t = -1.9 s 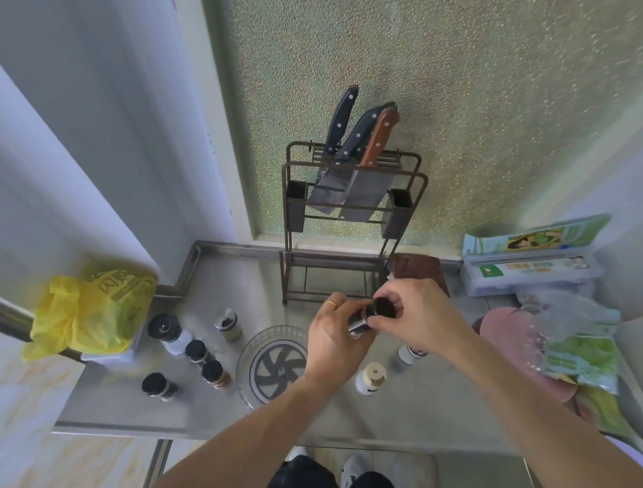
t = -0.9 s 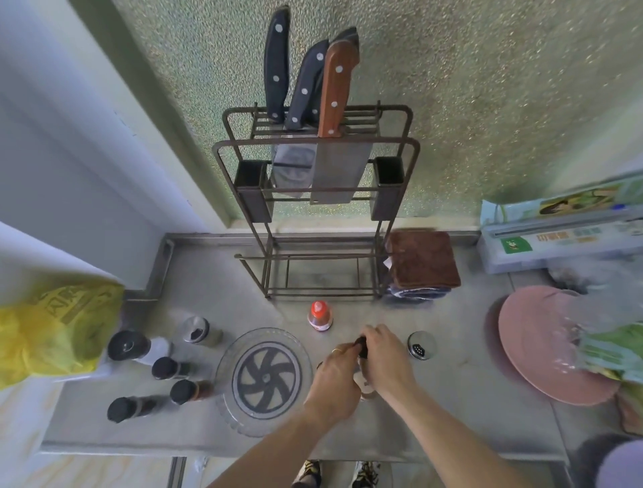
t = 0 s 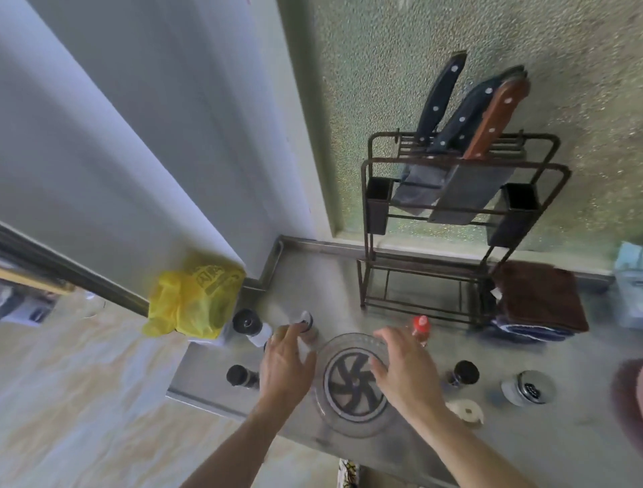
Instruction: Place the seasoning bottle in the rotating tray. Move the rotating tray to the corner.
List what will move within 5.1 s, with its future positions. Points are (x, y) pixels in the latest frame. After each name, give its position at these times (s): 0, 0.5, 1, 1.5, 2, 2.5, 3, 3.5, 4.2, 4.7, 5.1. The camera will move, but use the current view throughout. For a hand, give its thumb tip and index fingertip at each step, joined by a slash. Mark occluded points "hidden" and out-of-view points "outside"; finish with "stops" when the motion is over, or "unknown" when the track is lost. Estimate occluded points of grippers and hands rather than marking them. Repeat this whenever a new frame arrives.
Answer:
red-capped sauce bottle: (420, 329) (407, 329) (369, 335) (363, 343) (372, 366) (383, 392) stops
glass shaker with steel lid: (306, 327) (306, 323) (344, 347) (355, 352) (370, 351) stops
white grinder with wide black top: (252, 327) (252, 327) (252, 327) (252, 327) (254, 327) (256, 326) (273, 314) (330, 356) (351, 352) (358, 345) (358, 348)
left hand: (313, 352)/(308, 326) (295, 326)/(302, 309) (336, 354)/(337, 329) (343, 357)/(348, 325) (259, 316)/(259, 303) (248, 327)/(249, 314) (266, 324)/(267, 298) (324, 370)/(330, 338) (341, 362)/(355, 335) (362, 365)/(369, 319) (468, 417)/(477, 390)
right hand: (366, 358)/(374, 333) (410, 334)/(414, 319) (371, 343)/(375, 324) (359, 348)/(365, 332) (341, 341)/(347, 316) (282, 361)/(289, 338) (325, 373)/(328, 355) (351, 399)/(358, 383) (352, 408)/(354, 387) (355, 411)/(362, 393) (517, 433)/(523, 410)

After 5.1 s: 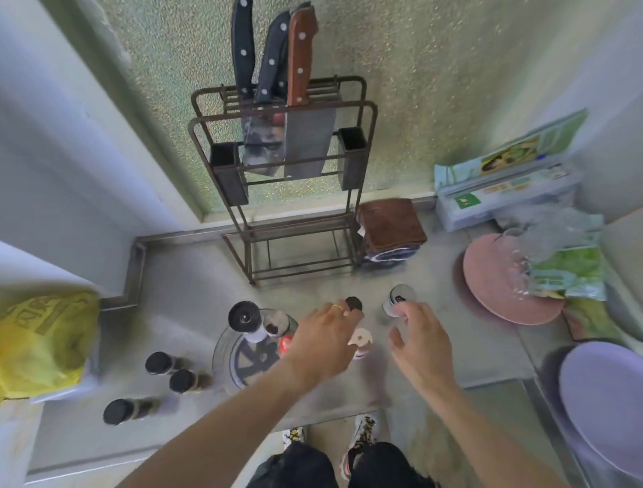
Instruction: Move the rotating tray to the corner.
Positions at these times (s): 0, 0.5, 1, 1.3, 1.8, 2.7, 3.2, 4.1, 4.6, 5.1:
white bottle with cream cap: (360, 342) (338, 360) (311, 383) (292, 398) (222, 338) (246, 332) (246, 325) (237, 328) stops
white shaker with perforated steel lid: (399, 300) (395, 303) (401, 320) (332, 375) (240, 384) (217, 361) (219, 354) stops
small black-capped spice jar: (164, 363) (164, 363) (164, 363) (164, 363) (164, 363) hidden hidden (159, 364) (158, 370) (209, 393)
black-capped jar of orange spice: (188, 381) (188, 381) (188, 381) (188, 381) (188, 381) (188, 381) (188, 381) (188, 381) (183, 397) (252, 392)
left hand: (357, 340)/(360, 315) (354, 346)/(367, 332) (334, 382)/(352, 364) (274, 409)/(291, 383) (208, 343)/(210, 325) (221, 339)/(243, 309) (236, 330)/(248, 311) (143, 374)/(171, 346) (148, 383)/(155, 361) (214, 405)/(207, 385)
right hand: (395, 335)/(395, 316) (401, 311)/(396, 291) (411, 338)/(405, 312) (331, 403)/(325, 363) (235, 405)/(238, 369) (217, 378)/(212, 344) (214, 369)/(224, 336) (172, 399)/(178, 381) (172, 408)/(171, 394) (235, 413)/(245, 385)

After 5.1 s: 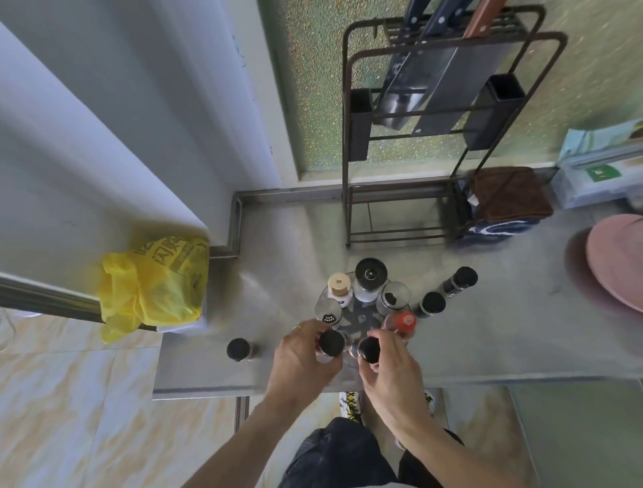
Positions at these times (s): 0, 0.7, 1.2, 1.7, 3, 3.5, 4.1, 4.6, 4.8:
black-capped jar of orange spice: (367, 349) (354, 351) stops
small black-capped spice jar: (241, 350) (241, 350) (249, 354) (376, 333) (372, 349) stops
small black-capped spice jar: (430, 305) (430, 305) (430, 305) (430, 305) hidden (424, 273) (360, 311) (361, 316) (353, 317)
black-capped bottle with dark label: (459, 281) (459, 281) (459, 281) (459, 281) (454, 282) (471, 268) (374, 309) (371, 315) (374, 316)
left hand: (340, 355)/(333, 335) (321, 358)/(310, 331) (241, 370)/(247, 360) (387, 346)/(380, 322) (437, 301)/(441, 291) (431, 279)/(441, 256) (362, 315)/(360, 300) (357, 319)/(359, 307) (366, 311)/(352, 296)
right hand: (355, 366)/(369, 340) (349, 371)/(357, 338) (360, 363)/(365, 332) (448, 327)/(457, 300) (472, 288)/(461, 268) (492, 279)/(493, 252) (378, 316)/(375, 296) (376, 321)/(371, 306) (379, 301)/(388, 295)

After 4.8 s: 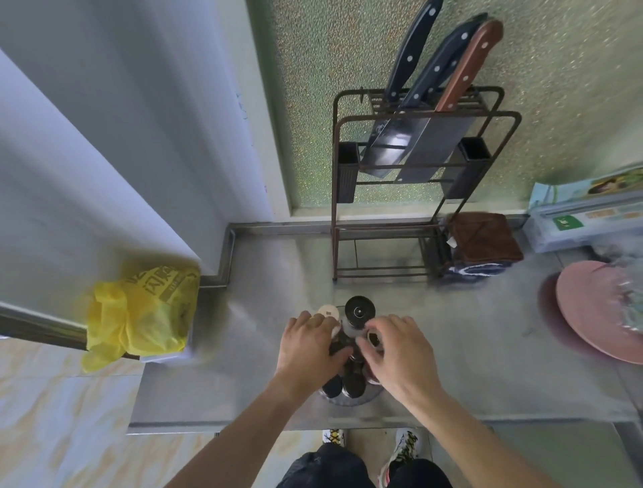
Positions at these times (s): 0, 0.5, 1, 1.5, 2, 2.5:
clear round rotating tray: (351, 359) (346, 359) (339, 356) (274, 290) (265, 264) (268, 264)
left hand: (348, 346)/(335, 331) (292, 341)/(301, 328) (297, 348)/(304, 334) (234, 298)/(239, 297) (234, 280)/(237, 271) (233, 280)/(234, 265)
right hand: (360, 338)/(368, 331) (398, 366)/(392, 363) (371, 376)/(376, 366) (307, 286)/(310, 290) (298, 252)/(299, 259) (302, 256)/(301, 258)

